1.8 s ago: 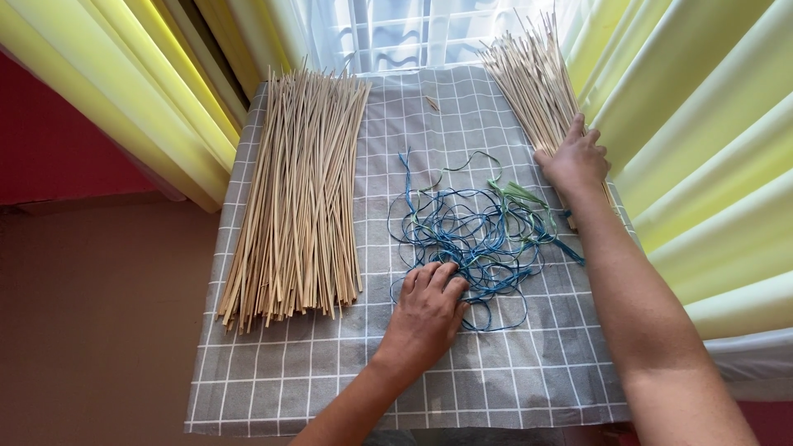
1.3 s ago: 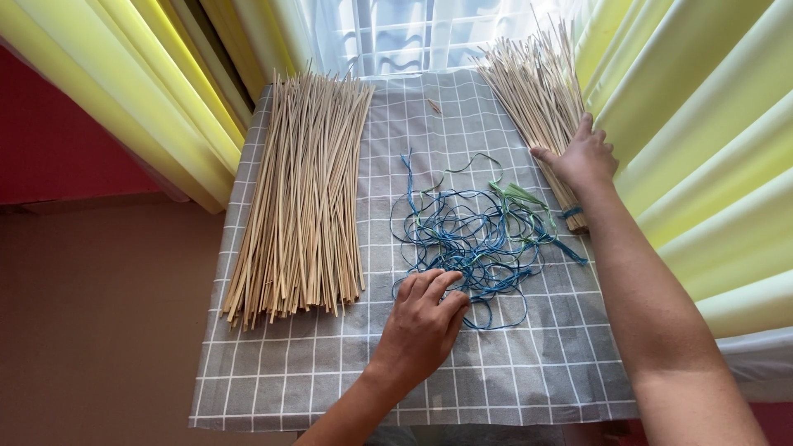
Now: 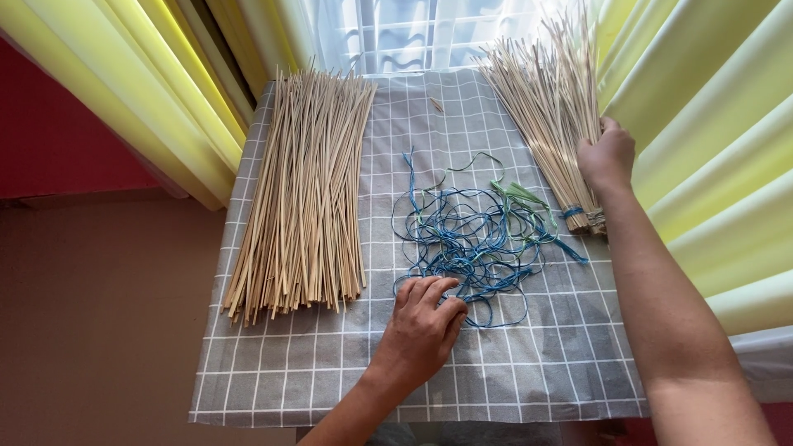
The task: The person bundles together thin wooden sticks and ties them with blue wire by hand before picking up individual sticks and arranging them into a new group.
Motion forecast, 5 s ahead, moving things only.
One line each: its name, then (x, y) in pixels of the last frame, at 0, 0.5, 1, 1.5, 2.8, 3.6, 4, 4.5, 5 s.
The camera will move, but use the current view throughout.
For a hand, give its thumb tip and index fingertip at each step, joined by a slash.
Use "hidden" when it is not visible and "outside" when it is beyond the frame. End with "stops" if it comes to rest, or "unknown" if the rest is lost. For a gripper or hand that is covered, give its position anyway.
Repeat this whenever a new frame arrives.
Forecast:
stick bundle with greenish tie: (589, 121) (598, 110) (569, 130) (566, 137) stops
small untied bunch of thin sticks: hidden hidden hidden hidden (385, 194) (452, 199) (454, 198) (449, 196) (444, 181)
left hand: (464, 315)/(463, 309) (463, 313)/(463, 309) (464, 316)/(464, 313) (459, 315)/(459, 309) (392, 228)/(398, 235) (332, 226)/(320, 217) (343, 218)/(328, 220) (346, 222)/(338, 227) (375, 202)/(377, 206)
right hand: (587, 142)/(604, 117) (592, 123)/(611, 100) (565, 144)/(579, 122) (598, 114)/(604, 111) (431, 289)/(415, 271) (466, 299)/(454, 297) (468, 299)/(454, 298) (465, 292)/(453, 289) (460, 279)/(444, 276)

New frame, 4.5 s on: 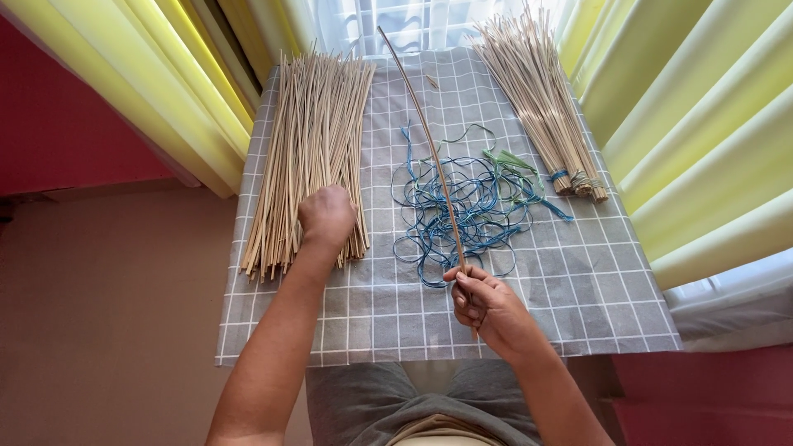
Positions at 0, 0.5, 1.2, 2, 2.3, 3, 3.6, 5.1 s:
small untied bunch of thin sticks: (444, 181) (439, 167) (442, 148) (457, 154) (456, 163) (452, 165) (452, 162) (424, 170)
left hand: (345, 211)/(338, 216) (371, 190)/(373, 194) (389, 214)/(386, 219) (356, 210)/(347, 220) (363, 210)/(362, 220) (373, 213)/(372, 221) (379, 206)/(378, 213) (425, 256)/(419, 264)
right hand: (461, 276)/(449, 273) (456, 263)/(441, 261) (451, 234)/(437, 232) (467, 249)/(452, 245) (464, 246)/(449, 244) (462, 249)/(447, 244) (462, 247)/(447, 243) (422, 237)/(415, 240)

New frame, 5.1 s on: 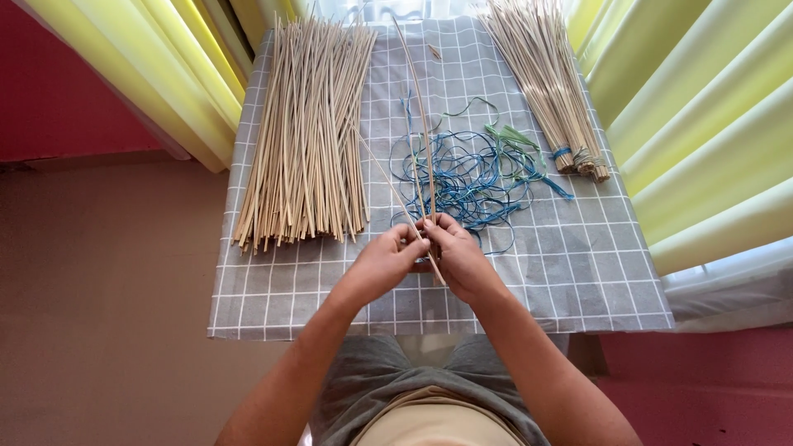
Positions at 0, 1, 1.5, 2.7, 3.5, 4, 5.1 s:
small untied bunch of thin sticks: (429, 151) (475, 219) (495, 204) (485, 201) (498, 200) (497, 198) (503, 183)
left hand: (429, 240)/(423, 248) (296, 166)/(284, 175) (289, 164)/(285, 172) (297, 162)/(296, 170) (294, 156)/(297, 168) (296, 156)/(299, 168) (326, 147)/(323, 161)
right hand: (425, 221)/(417, 224) (492, 273)/(477, 274) (511, 264)/(493, 266) (500, 260)/(484, 261) (509, 258)/(493, 256) (509, 258)/(492, 253) (509, 223)/(491, 222)

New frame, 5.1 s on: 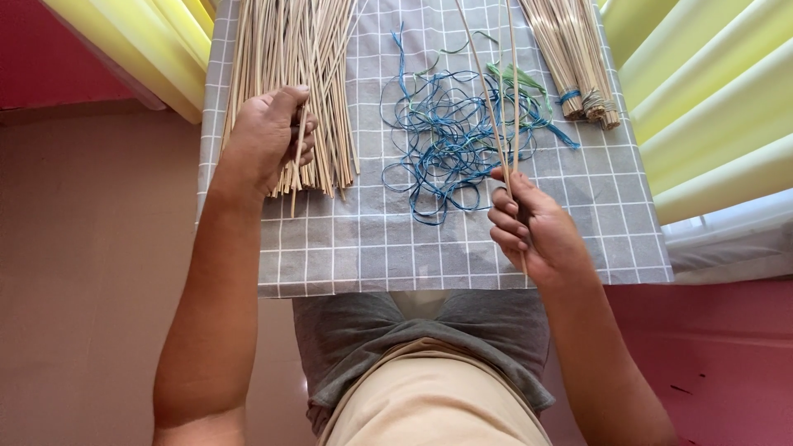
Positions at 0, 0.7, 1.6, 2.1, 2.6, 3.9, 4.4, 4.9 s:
small untied bunch of thin sticks: (508, 130) (455, 111) (454, 112) (452, 107) (459, 65) (443, 20) (513, 47) (464, 36)
left hand: (308, 87)/(306, 104) (420, 118)/(420, 125) (429, 120)/(430, 122) (432, 117)/(432, 122) (390, 112)/(384, 118) (360, 84)/(356, 89) (396, 79)/(394, 83) (409, 44)/(414, 55)
right hand: (513, 174)/(493, 174) (443, 137)/(435, 149) (438, 141)/(436, 149) (433, 143)/(436, 152) (449, 127)/(442, 138) (430, 98)/(415, 104) (479, 92)/(461, 96) (433, 105)/(416, 112)

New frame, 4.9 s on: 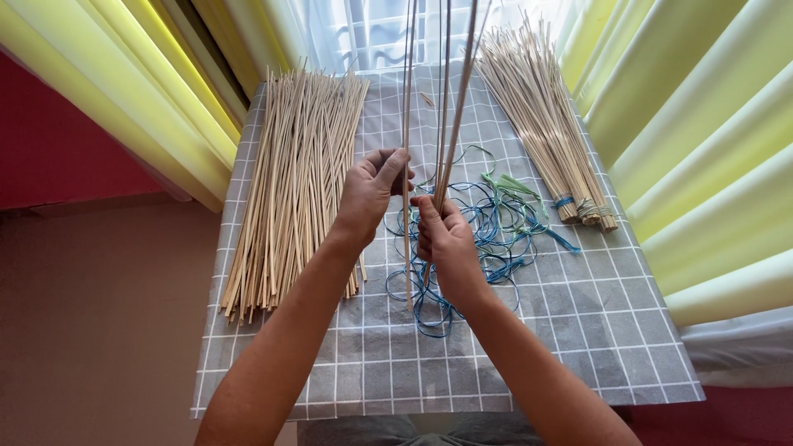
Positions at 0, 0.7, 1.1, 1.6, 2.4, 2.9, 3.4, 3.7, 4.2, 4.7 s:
small untied bunch of thin sticks: (447, 146) (438, 118) (437, 116) (381, 138) (437, 125) (422, 126) (406, 128) (416, 132) (419, 132) (424, 131)
left hand: (404, 152)/(409, 157) (339, 202)/(328, 207) (340, 210)/(334, 216) (379, 170)/(379, 176) (300, 195)/(287, 200) (355, 164)/(356, 173) (342, 187)/(338, 189) (307, 206)/(296, 209) (301, 199)/(285, 197) (314, 175)/(312, 183)
right hand: (425, 199)/(412, 204) (430, 173)/(420, 184) (427, 167)/(416, 176) (383, 205)/(382, 217) (425, 184)/(416, 194) (414, 189)/(397, 196) (408, 193)/(398, 207) (414, 188)/(405, 205) stops

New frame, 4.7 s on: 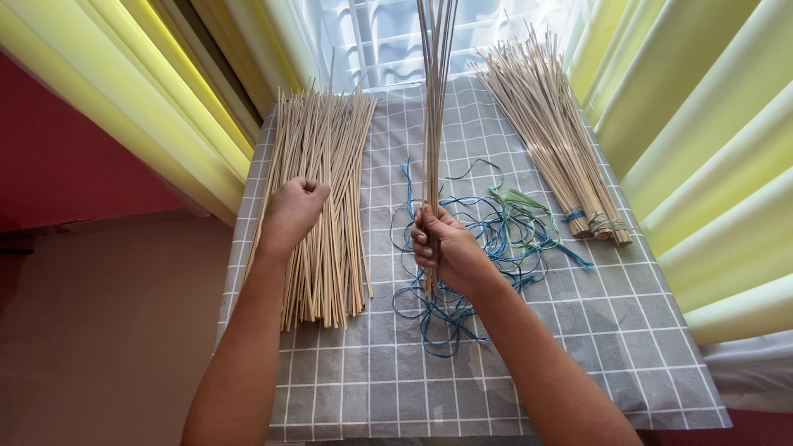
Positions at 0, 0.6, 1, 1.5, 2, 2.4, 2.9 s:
small untied bunch of thin sticks: (432, 149) (404, 156) (413, 154) (408, 154) (413, 155) (417, 154) (400, 156)
left hand: (326, 192)/(325, 200) (358, 199)/(351, 206) (307, 221)/(293, 229) (366, 199)/(370, 206) (332, 220)/(313, 227) (329, 228)/(324, 235) (385, 217)/(387, 225)
right hand: (428, 204)/(418, 220) (409, 220)/(404, 234) (413, 214)/(404, 230) (409, 215)/(394, 227) (413, 214)/(406, 229) (415, 215)/(406, 229) (407, 222)/(396, 228)

